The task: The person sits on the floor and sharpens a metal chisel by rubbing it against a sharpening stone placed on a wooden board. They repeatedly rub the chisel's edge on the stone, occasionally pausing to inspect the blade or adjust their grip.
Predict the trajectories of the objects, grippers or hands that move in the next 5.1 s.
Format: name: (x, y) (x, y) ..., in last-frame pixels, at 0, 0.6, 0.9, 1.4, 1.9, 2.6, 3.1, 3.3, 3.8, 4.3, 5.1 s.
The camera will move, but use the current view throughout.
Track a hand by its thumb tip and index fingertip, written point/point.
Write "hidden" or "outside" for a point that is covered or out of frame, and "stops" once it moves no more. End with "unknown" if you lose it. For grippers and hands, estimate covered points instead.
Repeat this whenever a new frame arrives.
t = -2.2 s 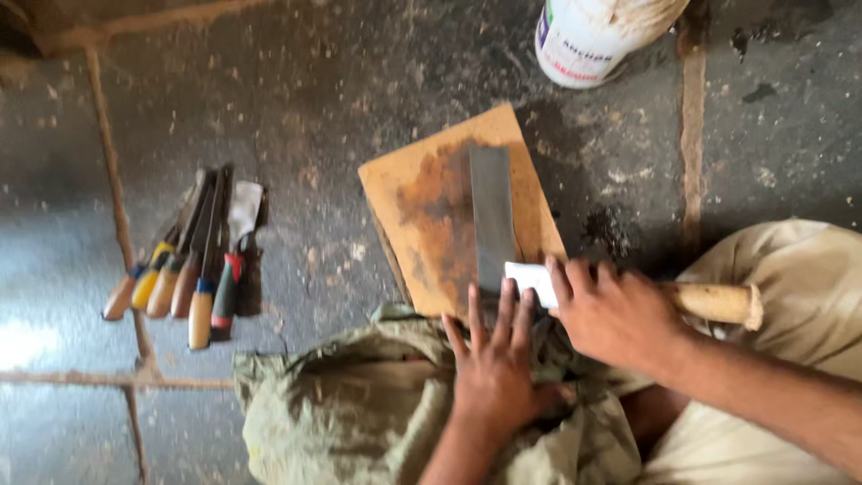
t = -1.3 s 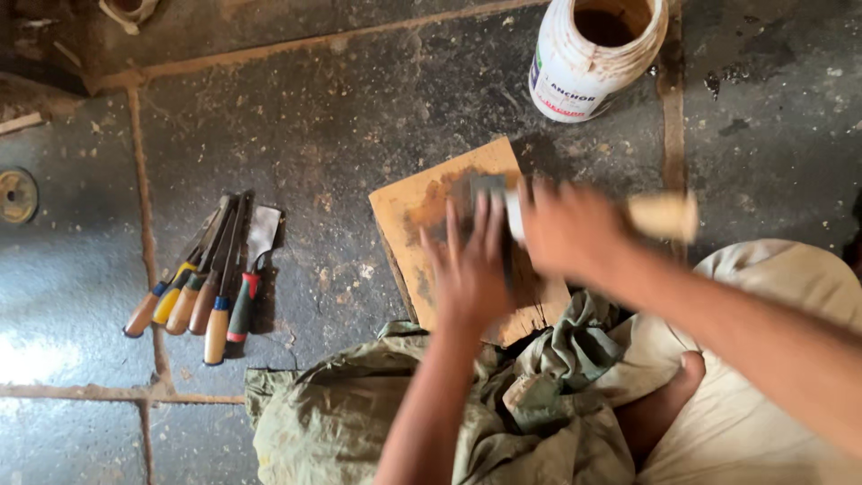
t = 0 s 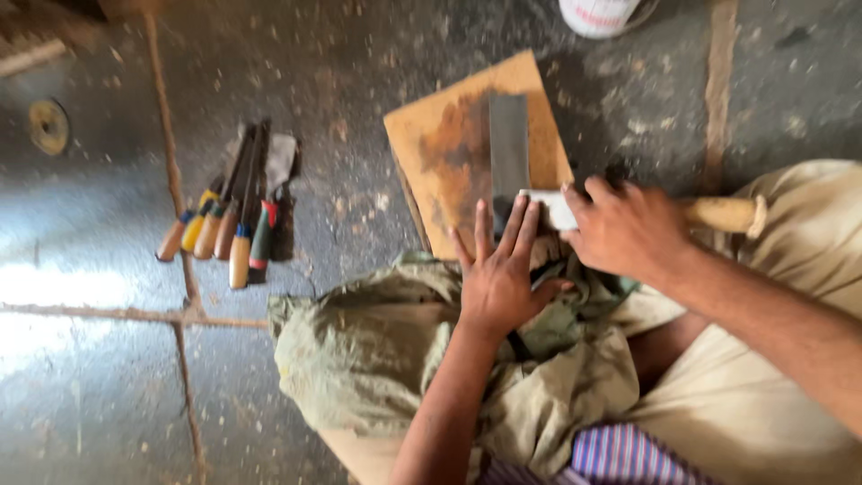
wide chisel with wooden handle: (644, 213) (626, 210) (619, 212) (601, 180) (595, 168) (603, 147) (599, 133) (614, 204) (599, 211) (603, 216) (600, 181)
left hand: (565, 286)/(528, 205) (502, 253)/(461, 208) (497, 252)/(461, 204) (535, 239)/(516, 173) (548, 235)/(518, 154) (568, 216)/(520, 130) (557, 190)/(511, 108) (572, 267)/(521, 178) (565, 262)/(513, 175) (572, 275)/(522, 184) (519, 229)/(506, 142)
right hand: (568, 238)/(573, 192) (560, 202)/(554, 177) (574, 222)/(565, 179) (563, 189)/(544, 153) (558, 183)/(568, 132) (561, 171)/(577, 107) (558, 154)/(577, 95) (569, 226)/(583, 164) (561, 222)/(579, 159) (568, 225)/(577, 161) (566, 196)/(578, 128)

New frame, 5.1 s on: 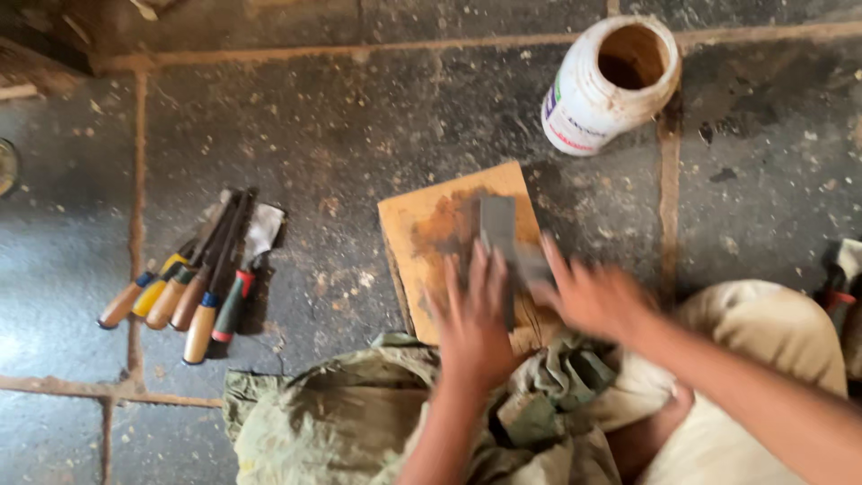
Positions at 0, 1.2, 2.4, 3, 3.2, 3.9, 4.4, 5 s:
wide chisel with wooden handle: (572, 283) (578, 267) (575, 256) (590, 324) (570, 230) (610, 318) (626, 260) (629, 305)
left hand: (499, 321)/(494, 243) (527, 315)/(504, 233) (531, 299)/(494, 213) (558, 393)/(515, 299) (544, 282)/(497, 200) (556, 390)/(538, 329) (556, 334)/(543, 264) (566, 392)/(542, 304)
right hand: (540, 292)/(550, 233) (548, 284)/(563, 230) (535, 257)/(554, 205) (556, 331)/(558, 272) (535, 237)/(554, 190) (576, 324)/(571, 292) (568, 285)/(574, 231) (565, 320)/(576, 266)

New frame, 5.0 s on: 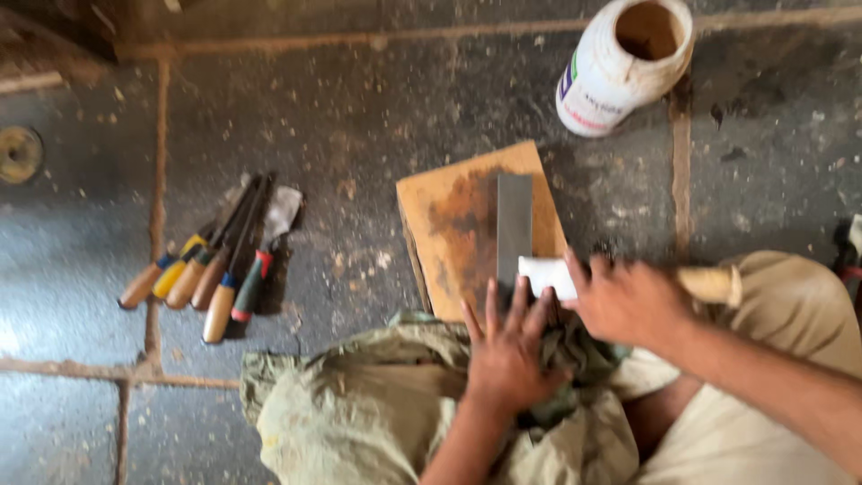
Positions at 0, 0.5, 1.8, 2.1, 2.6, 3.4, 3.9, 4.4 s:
wide chisel with wooden handle: (630, 280) (620, 286) (609, 231) (618, 251) (619, 203) (605, 258) (589, 227) (577, 219)
left hand: (568, 369)/(543, 282) (559, 371)/(534, 283) (556, 297)/(508, 213) (557, 305)/(517, 225) (557, 267)/(522, 184) (508, 287)/(455, 235) (541, 262)/(512, 206) (548, 253)/(512, 184)
right hand: (567, 297)/(577, 244) (559, 301)/(565, 250) (549, 249)/(559, 203) (552, 260)/(567, 214) (552, 222)/(568, 175) (588, 257)/(583, 230) (573, 224)/(558, 192) (540, 231)/(553, 190)

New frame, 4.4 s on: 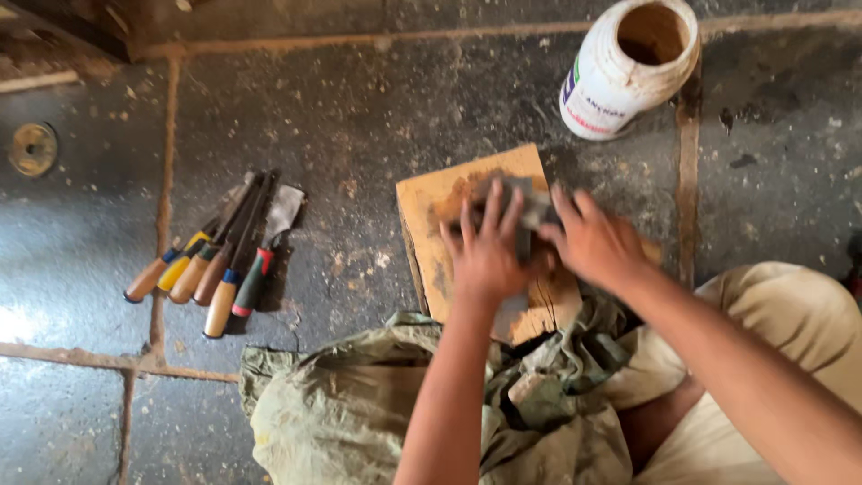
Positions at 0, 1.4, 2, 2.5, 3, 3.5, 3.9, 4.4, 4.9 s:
wide chisel with wooden handle: (585, 226) (582, 215) (592, 270) (595, 255) (617, 263) (629, 225) (638, 220) (630, 220) (606, 255)
left hand: (552, 261)/(518, 189) (548, 256)/(510, 180) (563, 315)/(521, 235) (550, 315)/(519, 228) (558, 338)/(537, 277) (544, 311)/(541, 241) (556, 301)/(544, 221) (551, 275)/(527, 205) (564, 268)/(536, 209)
right hand: (546, 237)/(561, 195) (543, 226)/(558, 179) (556, 282)/(567, 230) (560, 269)/(567, 220) (587, 263)/(580, 237) (575, 252)/(579, 199) (573, 239)/(591, 188) (568, 229)/(589, 189) (561, 235)/(573, 240)

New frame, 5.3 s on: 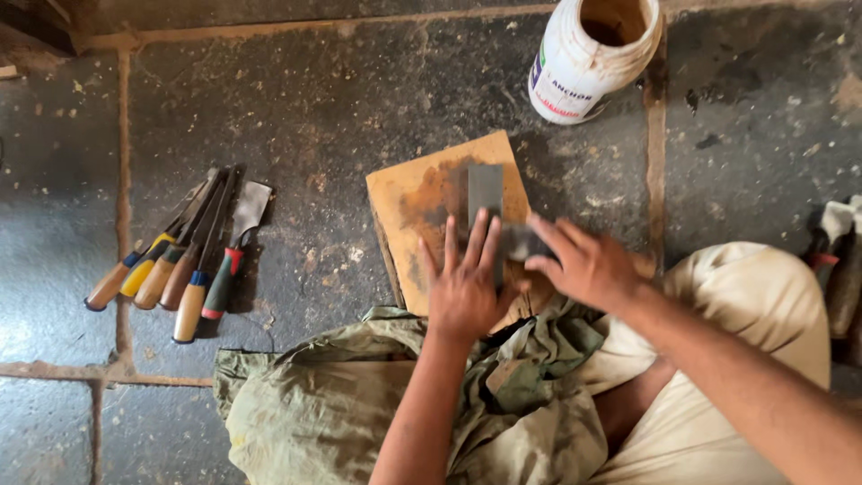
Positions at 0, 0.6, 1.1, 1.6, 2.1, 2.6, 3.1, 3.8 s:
wide chisel with wooden handle: (572, 253) (577, 264) (740, 30) outside outside (634, 34) (631, 38) (649, 0)
white plastic jar: (593, 54) (593, 54) (593, 54) (593, 54) (595, 62) (593, 54) (584, 54) (568, 54)
left hand: (529, 281)/(493, 220) (529, 302)/(490, 235) (472, 296)/(433, 260) (452, 288)/(426, 265) (453, 288)/(426, 265) (452, 284)/(425, 262) (458, 277)/(427, 255) (378, 285)/(447, 268)
right hand: (529, 267)/(532, 216) (598, 275)/(592, 257) (763, 58)/(788, 69) outside (606, 1)/outside (608, 41)/(644, 29) (614, 38)/(644, 31) outside

